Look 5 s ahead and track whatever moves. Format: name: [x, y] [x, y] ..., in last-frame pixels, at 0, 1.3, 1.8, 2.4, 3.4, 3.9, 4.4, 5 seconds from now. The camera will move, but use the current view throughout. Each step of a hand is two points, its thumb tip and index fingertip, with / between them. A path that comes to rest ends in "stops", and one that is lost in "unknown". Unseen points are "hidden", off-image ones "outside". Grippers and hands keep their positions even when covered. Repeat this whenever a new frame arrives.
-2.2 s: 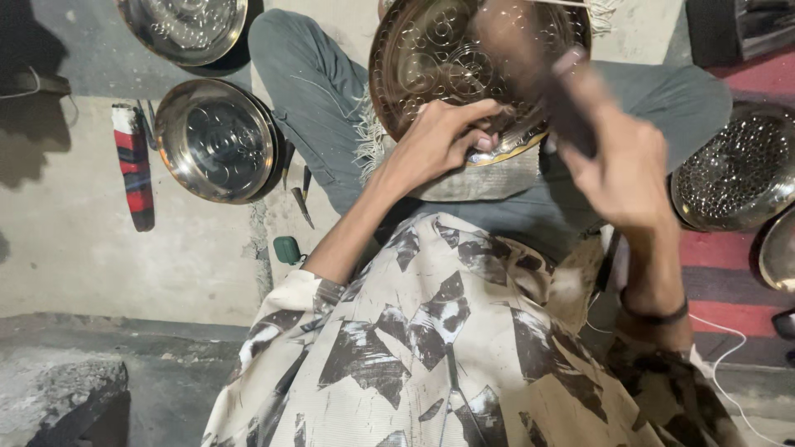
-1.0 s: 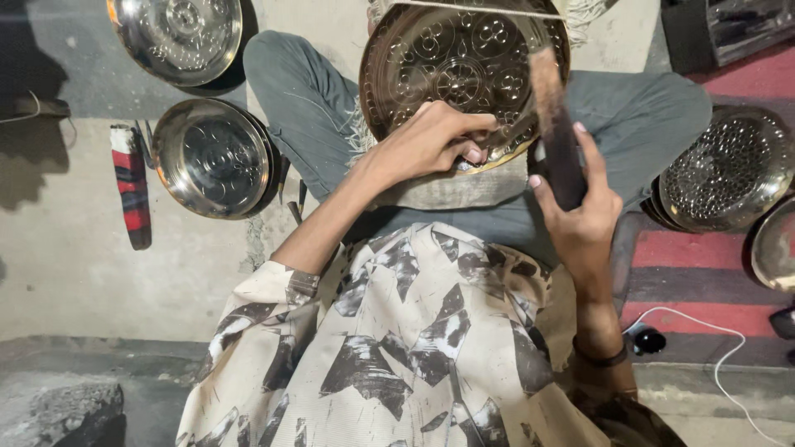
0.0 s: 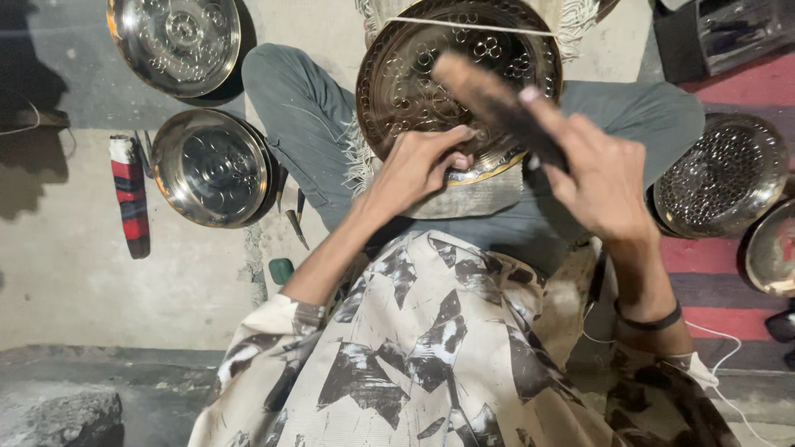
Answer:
flat wooden mallet stick: [499, 107] [591, 92] [511, 161] [620, 135] [509, 67] [603, 47] [610, 78] [667, 92]
small metal punch: [471, 140] [479, 151] [485, 170] [488, 159] [437, 140] [428, 143] [442, 123] [472, 135]
left hand: [453, 158]/[473, 131] [457, 160]/[485, 137] [458, 168]/[499, 156] [450, 163]/[493, 150] [439, 156]/[443, 129] [429, 157]/[423, 137] [444, 141]/[448, 111] [461, 150]/[469, 123]
right hand: [542, 158]/[539, 97] [542, 160]/[580, 88] [526, 207]/[550, 162] [551, 187]/[627, 145] [525, 152]/[501, 76] [566, 106]/[594, 35] [553, 102]/[614, 66] [609, 119]/[719, 63]

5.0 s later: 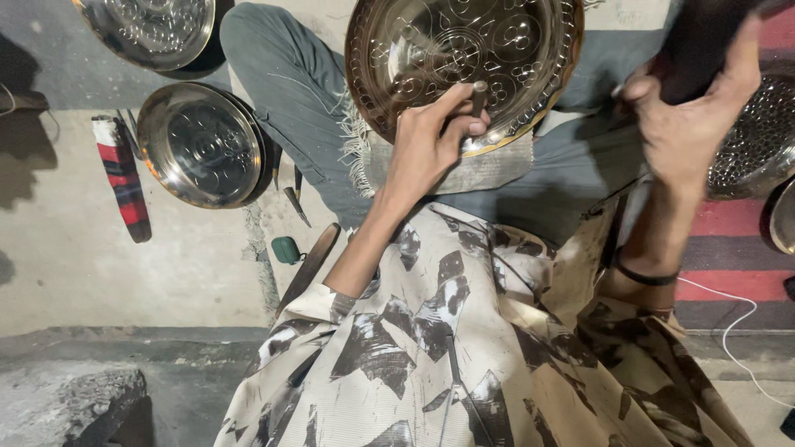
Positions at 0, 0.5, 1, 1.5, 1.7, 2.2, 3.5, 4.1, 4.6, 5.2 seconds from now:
flat wooden mallet stick: [702, 40] [583, 43] [564, 76] [572, 87] [626, 68] [548, 46] [599, 54] [576, 97] [620, 65] [484, 86]
small metal punch: [478, 99] [486, 97] [502, 119] [497, 109] [501, 109] [487, 103] [496, 110] [497, 113] [486, 119] [448, 114]
left hand: [467, 116]/[474, 85] [477, 115]/[488, 91] [479, 131]/[513, 106] [482, 121]/[506, 101] [478, 121]/[506, 101] [472, 120]/[486, 94] [474, 127]/[496, 106] [477, 126]/[499, 109] [471, 128]/[491, 107] [448, 126]/[452, 95]
right hand: [633, 74]/[767, 1] [566, 111]/[567, 32] [562, 136]/[593, 61] [548, 145]/[597, 76] [579, 117]/[671, 48] [582, 104]/[588, 28] [570, 130]/[576, 51] [560, 146]/[602, 96] [559, 139]/[595, 60] [559, 108]/[512, 25]

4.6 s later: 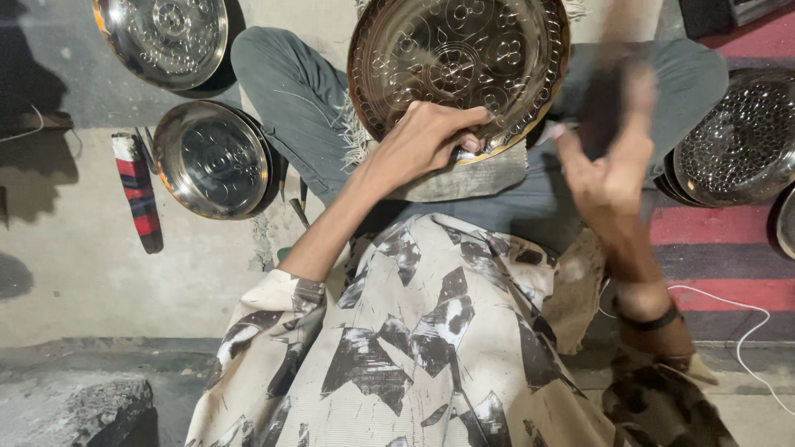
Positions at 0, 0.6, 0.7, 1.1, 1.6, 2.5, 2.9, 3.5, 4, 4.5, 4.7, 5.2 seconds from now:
flat wooden mallet stick: [611, 72] [476, 95] [488, 33] [609, 35] [594, 13] [655, 36] [667, 58] [656, 56] [589, 75] [531, 118] [602, 90] [614, 66]
small metal punch: [482, 128] [444, 124] [441, 121] [376, 112] [356, 82] [303, 6] [480, 95] [490, 108] [499, 123] [503, 130] [499, 114] [497, 121]
left hand: [467, 137]/[486, 117] [445, 135]/[448, 106] [443, 136]/[444, 110] [389, 120]/[387, 103] [345, 6]/[355, 6] [332, 35]/[328, 14] [480, 113]/[490, 87] [481, 126]/[487, 99] [490, 134]/[502, 113] [484, 136]/[511, 119] [490, 127]/[503, 104] [481, 132]/[499, 109]
right hand: [555, 147]/[585, 67] [552, 115]/[500, 36] [551, 109]/[493, 42] [564, 79]/[606, 53] [575, 49]/outside [600, 71]/[646, 36] [612, 92]/[649, 68] [593, 86]/[647, 23] [575, 144]/[557, 83] [557, 150]/[574, 101] [572, 136]/[622, 83] [574, 129]/[556, 74]

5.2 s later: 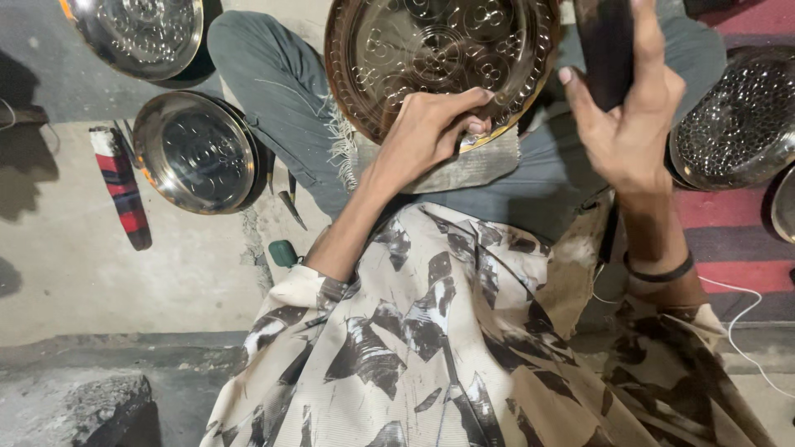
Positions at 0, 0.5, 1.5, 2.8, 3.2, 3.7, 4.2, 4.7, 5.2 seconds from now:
flat wooden mallet stick: [605, 47] [533, 22] [623, 58] [540, 32] [448, 79] [488, 76] [524, 102] [532, 100] [553, 86]
small metal punch: [486, 107] [450, 103] [485, 115] [471, 104] [436, 112] [454, 107] [487, 119] [486, 117] [479, 119]
left hand: [470, 118]/[487, 95] [452, 119]/[452, 91] [467, 124]/[489, 109] [455, 121]/[467, 97] [441, 122]/[442, 96] [454, 118]/[459, 93] [462, 129]/[488, 103] [464, 129]/[487, 107] [451, 127]/[481, 107]
right hand: [564, 114]/[546, 56] [541, 88]/[504, 23] [559, 106]/[586, 47] [555, 104]/[526, 40] [534, 96]/[471, 31] [544, 116]/[540, 36] [539, 150]/[552, 91] [530, 148]/[561, 91] [538, 124]/[572, 61]

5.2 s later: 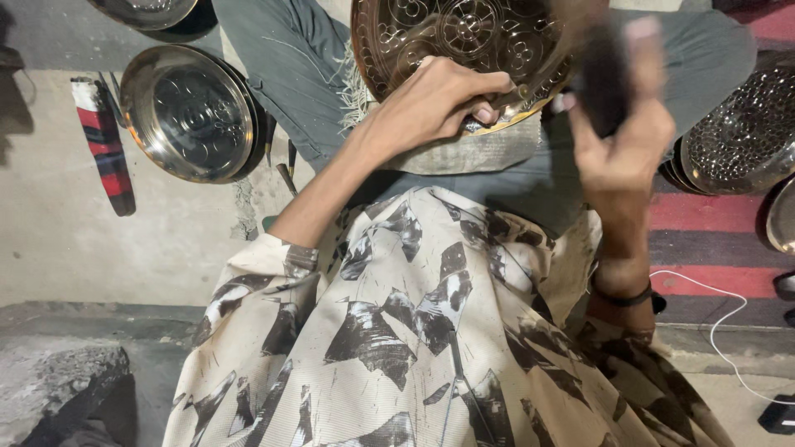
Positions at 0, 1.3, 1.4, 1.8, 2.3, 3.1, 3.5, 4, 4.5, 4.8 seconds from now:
flat wooden mallet stick: [596, 62] [592, 45] [538, 68] [544, 105] [677, 75] [527, 28] [474, 49] [615, 4] [620, 29] [628, 30]
small metal punch: [504, 97] [494, 87] [501, 95] [506, 112] [507, 103] [476, 76] [445, 87] [385, 39] [483, 70] [491, 77]
left hand: [474, 104]/[509, 84] [479, 102]/[496, 75] [479, 104]/[503, 81] [477, 113]/[502, 95] [466, 104]/[507, 84] [459, 100]/[471, 69] [444, 99]/[440, 77] [412, 61]/[405, 37] [481, 96]/[492, 57] [480, 93]/[494, 64]
right hand: [572, 105]/[624, 34] [570, 112]/[575, 22] [569, 116]/[596, 37] [548, 154]/[616, 100] [587, 105]/[710, 50] [566, 95]/[553, 4] [565, 60]/outside [568, 69]/[633, 5] [569, 74]/[638, 13] [599, 70]/outside

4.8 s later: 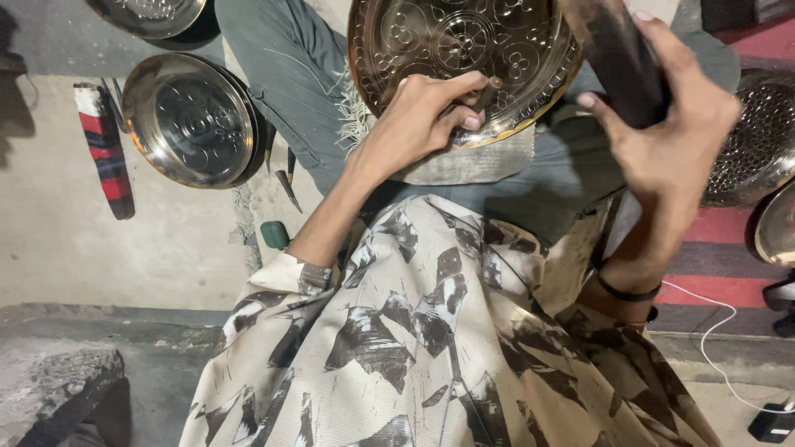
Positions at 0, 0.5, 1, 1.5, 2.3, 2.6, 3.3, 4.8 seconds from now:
flat wooden mallet stick: [617, 56] [528, 79] [537, 113] [589, 84] [499, 71] [530, 20] [550, 89] [501, 77]
small metal punch: [486, 96] [496, 102] [500, 124] [499, 110] [471, 100] [451, 91] [491, 108] [470, 99]
left hand: [474, 111]/[489, 83] [474, 112]/[501, 93] [475, 128]/[514, 112] [472, 118]/[503, 99] [456, 112]/[477, 78] [452, 112]/[452, 80] [469, 119]/[493, 99] [459, 112]/[477, 83]
right hand: [590, 92]/[665, 28] [558, 127]/[578, 54] [549, 156]/[600, 108] [554, 138]/[620, 86] [569, 115]/[537, 33] [566, 87]/[532, 24] [565, 141]/[602, 71] [554, 130]/[546, 52]

